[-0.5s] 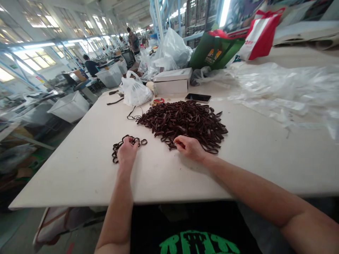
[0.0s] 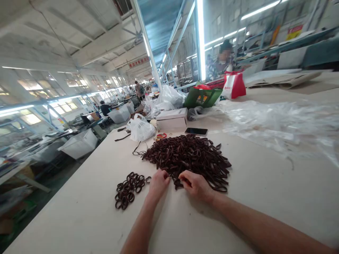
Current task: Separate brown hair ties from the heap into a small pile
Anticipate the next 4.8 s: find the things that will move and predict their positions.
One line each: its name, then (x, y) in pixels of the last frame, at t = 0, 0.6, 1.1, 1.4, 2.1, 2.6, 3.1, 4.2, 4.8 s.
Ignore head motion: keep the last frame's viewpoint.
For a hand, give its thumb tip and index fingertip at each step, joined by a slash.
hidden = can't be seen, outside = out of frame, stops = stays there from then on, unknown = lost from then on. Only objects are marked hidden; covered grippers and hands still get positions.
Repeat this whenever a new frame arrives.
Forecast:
brown hair tie: (179, 181) (184, 183) (177, 186) (180, 187) (181, 182) (147, 177) hidden hidden hidden
left hand: (169, 179)/(170, 180) (184, 190)/(182, 190) (174, 186)/(175, 186) (179, 187)/(179, 187) (176, 183)/(178, 180) (149, 179)/(150, 176) (152, 173)/(152, 169) (153, 178)/(153, 173) (173, 176)/(169, 174)
right hand: (186, 183)/(180, 181) (186, 182)/(181, 182) (183, 191)/(181, 192) (186, 189)/(185, 190) (186, 184)/(183, 183) (185, 185)/(182, 182) (185, 186)/(182, 186) (183, 186)/(182, 186) (183, 184)/(183, 181)

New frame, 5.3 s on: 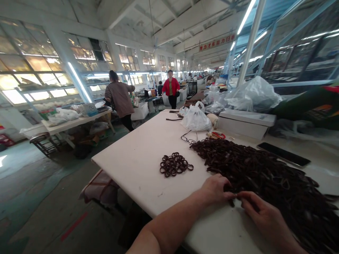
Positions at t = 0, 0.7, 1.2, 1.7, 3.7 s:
brown hair tie: (234, 197) (240, 199) (244, 200) (248, 202) (243, 197)
left hand: (237, 197)/(230, 189) (253, 208)/(248, 200) (247, 207)/(246, 201) (248, 210)/(245, 204) (241, 198)/(239, 192)
right hand: (241, 201)/(238, 197) (242, 200)/(236, 191) (245, 199)/(241, 191) (245, 201)/(242, 195) (244, 200)/(245, 196)

